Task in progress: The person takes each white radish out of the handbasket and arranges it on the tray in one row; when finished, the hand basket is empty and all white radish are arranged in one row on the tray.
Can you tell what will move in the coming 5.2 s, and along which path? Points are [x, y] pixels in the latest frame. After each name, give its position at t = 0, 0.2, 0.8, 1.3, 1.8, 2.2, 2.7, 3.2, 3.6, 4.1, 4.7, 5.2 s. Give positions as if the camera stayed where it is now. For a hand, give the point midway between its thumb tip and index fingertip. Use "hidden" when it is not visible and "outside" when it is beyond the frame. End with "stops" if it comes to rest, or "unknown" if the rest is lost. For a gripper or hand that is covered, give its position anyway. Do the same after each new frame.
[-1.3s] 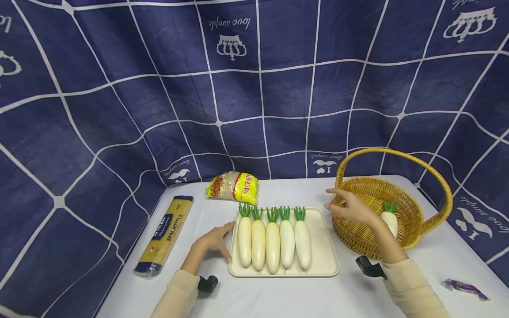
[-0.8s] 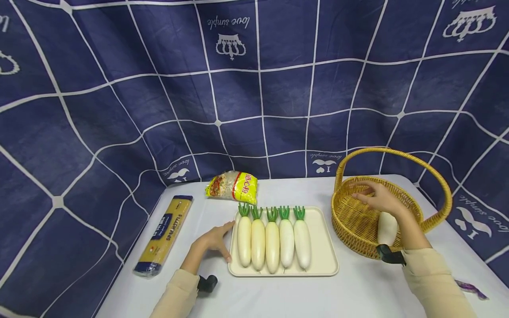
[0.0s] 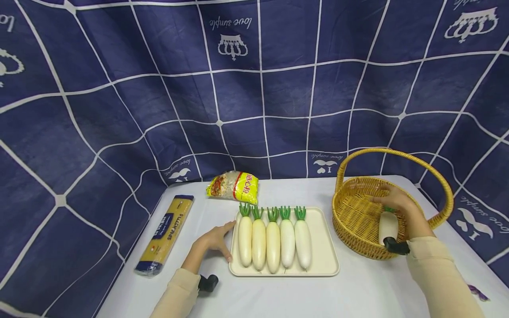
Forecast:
white radish with green top: [388, 227] [388, 227] [388, 227] [388, 228] [387, 227] [383, 223] [376, 214] [372, 211] [369, 215] [364, 223] [353, 228] [339, 228]

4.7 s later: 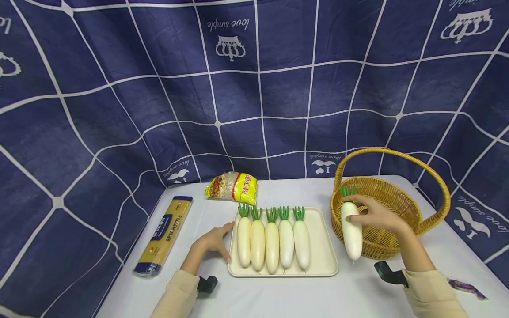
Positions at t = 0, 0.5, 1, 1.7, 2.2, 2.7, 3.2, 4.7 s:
white radish with green top: [352, 228] [337, 228] [322, 230] [316, 235] [318, 240] stops
right hand: [346, 213] [331, 213] [315, 215] [307, 219] [308, 224] [309, 227] stops

